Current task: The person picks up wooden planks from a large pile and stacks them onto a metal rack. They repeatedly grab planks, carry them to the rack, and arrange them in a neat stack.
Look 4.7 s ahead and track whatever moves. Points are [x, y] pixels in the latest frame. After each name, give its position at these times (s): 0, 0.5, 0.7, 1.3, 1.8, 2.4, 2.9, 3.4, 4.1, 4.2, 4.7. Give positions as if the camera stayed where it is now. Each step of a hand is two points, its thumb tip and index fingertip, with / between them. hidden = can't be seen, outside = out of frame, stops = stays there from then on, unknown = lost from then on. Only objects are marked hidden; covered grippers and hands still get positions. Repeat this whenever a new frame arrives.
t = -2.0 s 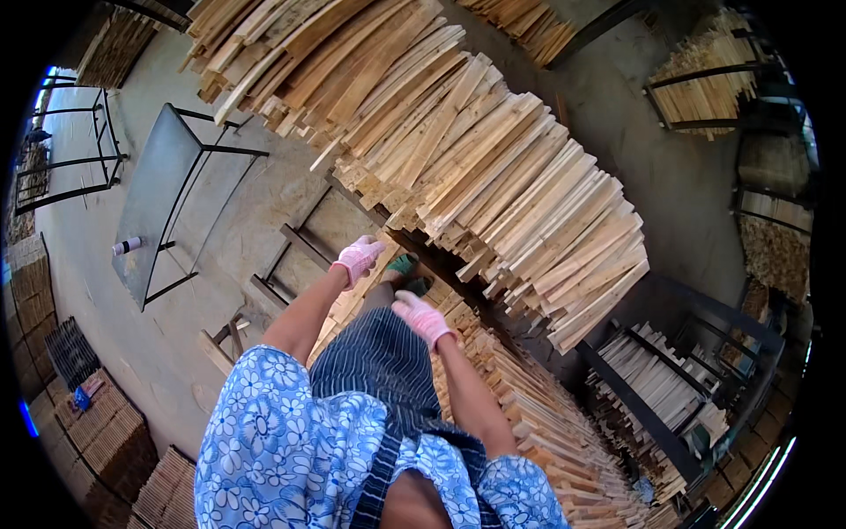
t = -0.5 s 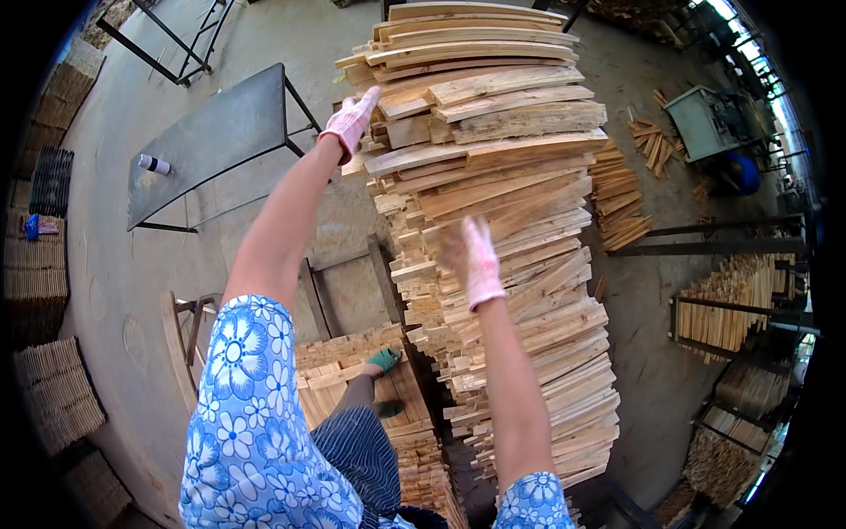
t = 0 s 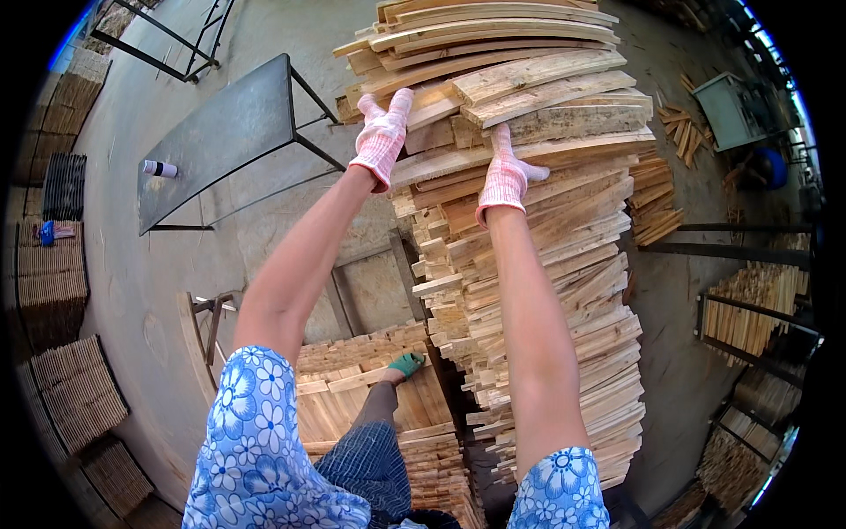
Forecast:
bundle of wooden planks: [522, 116] [551, 179] [547, 178] [553, 217] [522, 285] [492, 394] [498, 466] outside hidden hidden hidden
pale wooden plank: [539, 73] [539, 78] [534, 76] [538, 87] [530, 130] [520, 206] stops
left hand: [411, 89]/[378, 96] [479, 166]/[441, 151] [537, 156]/[477, 123] [524, 243]/[479, 187] [471, 295]/[449, 267] [444, 422]/[447, 406] [462, 495]/[467, 449] outside unknown
right hand: [497, 125]/[546, 177] [596, 210]/[560, 193] [575, 199]/[553, 197] [561, 269]/[536, 252] [522, 337]/[504, 324] [482, 441]/[468, 422] [474, 495]/[465, 472] outside unknown

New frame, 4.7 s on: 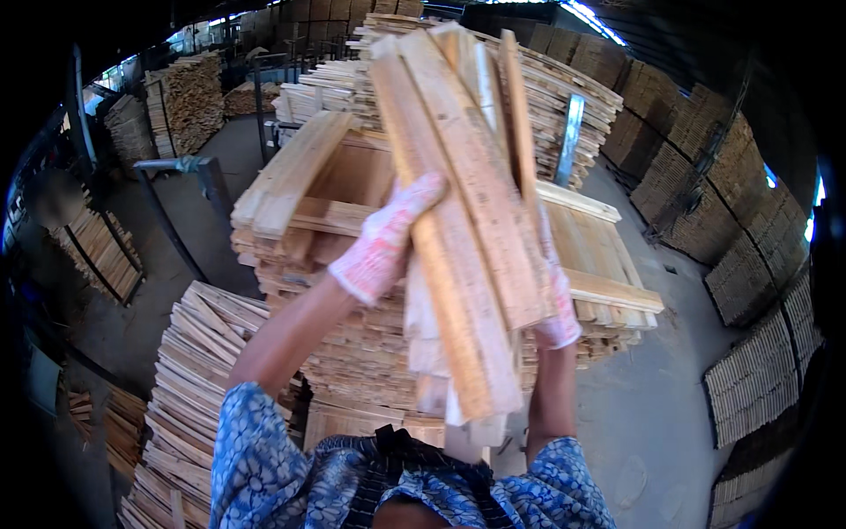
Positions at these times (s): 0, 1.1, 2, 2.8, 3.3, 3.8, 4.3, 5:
bundle of wooden planks: [469, 225] [560, 247] [458, 235] stops
orange-brown wooden plank: [267, 503] [267, 503] [267, 503] [267, 503] [266, 510] [204, 515] hidden hidden
left hand: [437, 176]/[452, 180] [521, 203]/[503, 186] [360, 362]/[351, 345] outside outside outside outside outside
right hand: [527, 254]/[534, 217] [624, 264]/[621, 246] [238, 224]/[213, 224] [276, 496]/[278, 495] [275, 512]/[259, 500] [176, 512]/[172, 492] outside/[182, 526] outside/[177, 524]

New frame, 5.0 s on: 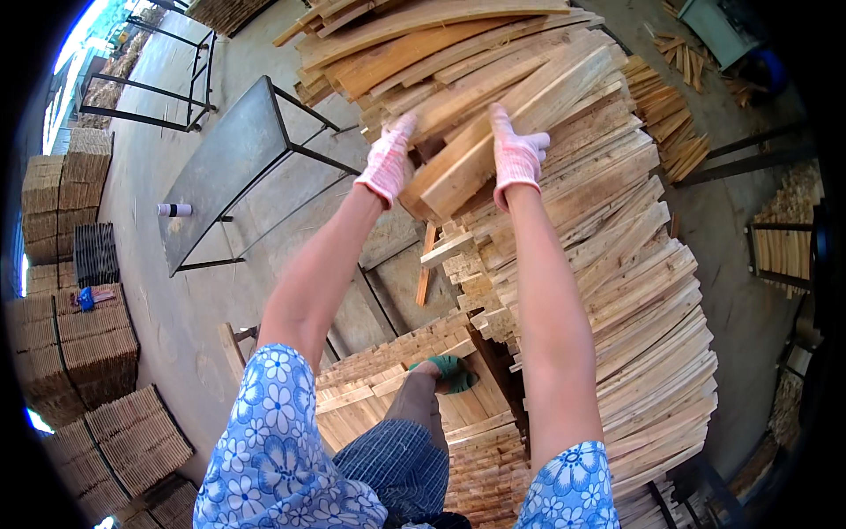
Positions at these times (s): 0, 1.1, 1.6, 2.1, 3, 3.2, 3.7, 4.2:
bundle of wooden planks: [496, 126] [548, 156] [542, 160] [567, 251] [498, 376] [517, 388] [645, 526] hidden
left hand: [409, 117]/[407, 116] [519, 195]/[460, 162] [495, 175]/[462, 152] [521, 342]/[482, 306] [450, 371]/[454, 373] [471, 390]/[478, 384] outside/[605, 499] unknown
right hand: [496, 105]/[549, 142] [574, 196]/[555, 190] [556, 175]/[565, 192] [585, 317]/[584, 297] [497, 448]/[483, 422] [502, 459]/[497, 428] outside unknown

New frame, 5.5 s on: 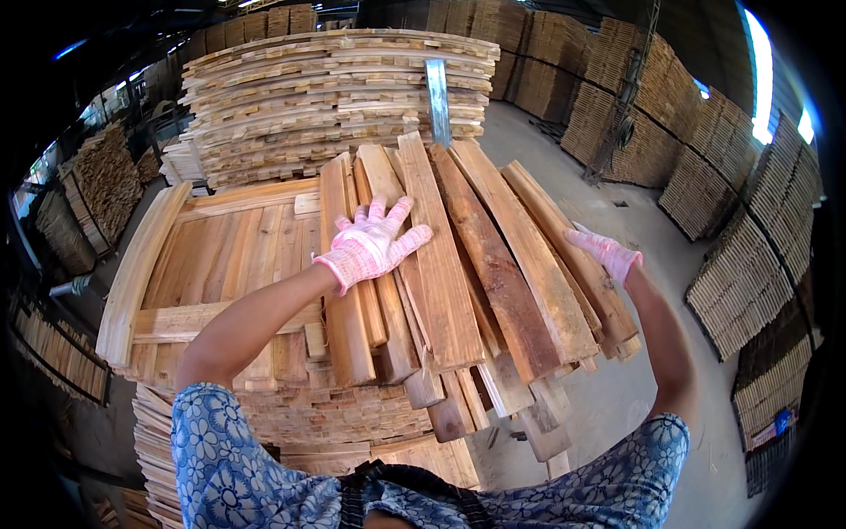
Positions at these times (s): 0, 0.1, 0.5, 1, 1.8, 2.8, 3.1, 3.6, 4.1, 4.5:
bundle of wooden planks: [469, 258] [479, 260] [460, 250] [413, 254] stops
bundle of wooden planks: hidden hidden hidden hidden outside outside [193, 525] [187, 517] [205, 526] [214, 528]
left hand: [428, 236]/[401, 201] [431, 238]/[406, 202] [424, 230]/[392, 190] [217, 435]/[207, 369] outside outside outside [215, 524]/outside outside outside
right hand: [568, 234]/[574, 231] [574, 243]/[577, 240] [576, 260]/[569, 235] [427, 95]/[425, 76] [152, 472]/[146, 468] [228, 519]/[246, 525] [213, 487]/[227, 490] [186, 484]/[190, 485] [238, 518]/[230, 498] [230, 505]/[239, 503]

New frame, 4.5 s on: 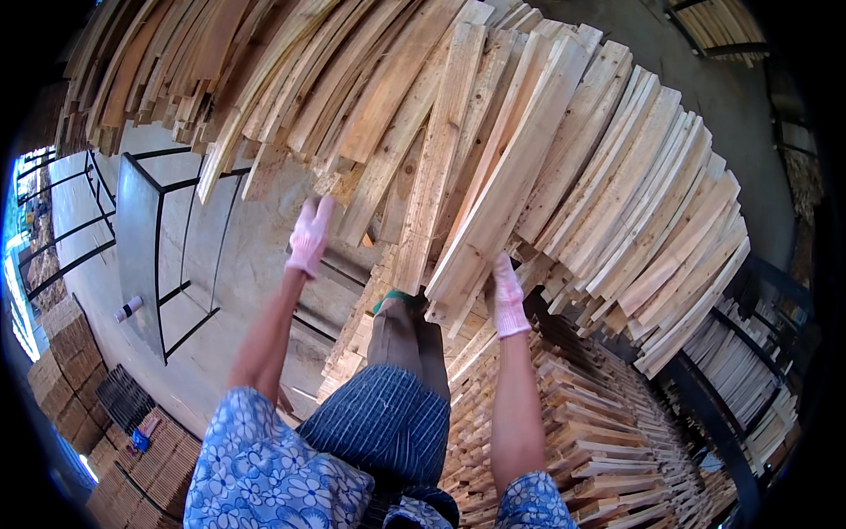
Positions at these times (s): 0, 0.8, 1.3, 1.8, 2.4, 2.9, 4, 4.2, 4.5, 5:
bundle of wooden planks: [469, 179] [474, 177] [478, 268] [517, 319] hidden hidden outside outside outside outside
left hand: [329, 218]/[330, 204] [403, 224]/[398, 204] [405, 340]/[386, 293] [397, 408]/[380, 305] unknown
right hand: [497, 254]/[491, 241] [492, 262]/[510, 243] [525, 317]/[493, 294] [575, 400]/[534, 342] unknown

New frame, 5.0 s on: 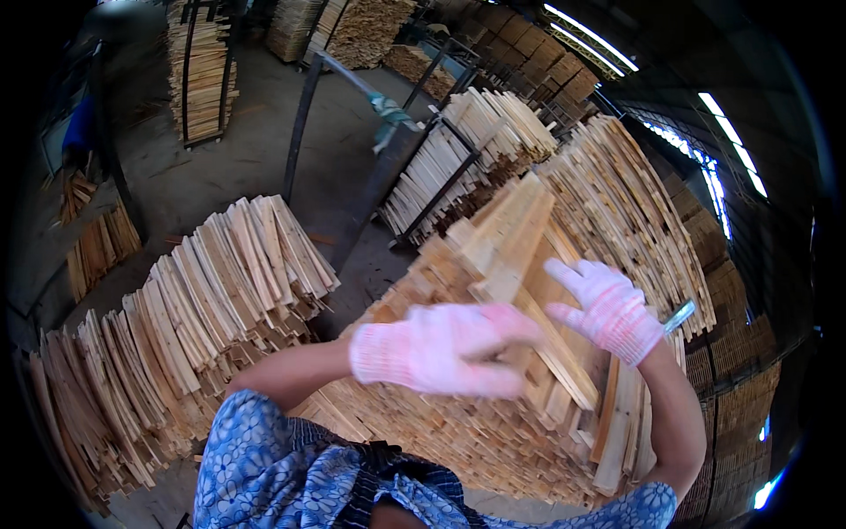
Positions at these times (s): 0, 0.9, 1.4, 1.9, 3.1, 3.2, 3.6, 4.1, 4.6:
bundle of wooden planks: [211, 275] [211, 275] [211, 275] [211, 275] [195, 281] [194, 283] [205, 287] [209, 308] [206, 318]
left hand: [512, 388]/[534, 336] [233, 436]/[232, 434] [220, 443]/[225, 450] [227, 381]/[230, 388] [214, 330]/[185, 323] [211, 331]/[184, 323] [221, 328]/[192, 319] [229, 366]/[199, 356] [231, 376]/[211, 373]
right hand: [555, 310]/[557, 265] [228, 387]/[230, 382] [272, 384]/[279, 383] [264, 386]/[271, 394] [240, 330]/[227, 346] [237, 336]/[229, 358] [252, 310]/[258, 320] [259, 355]/[271, 352] [268, 357]/[273, 365]

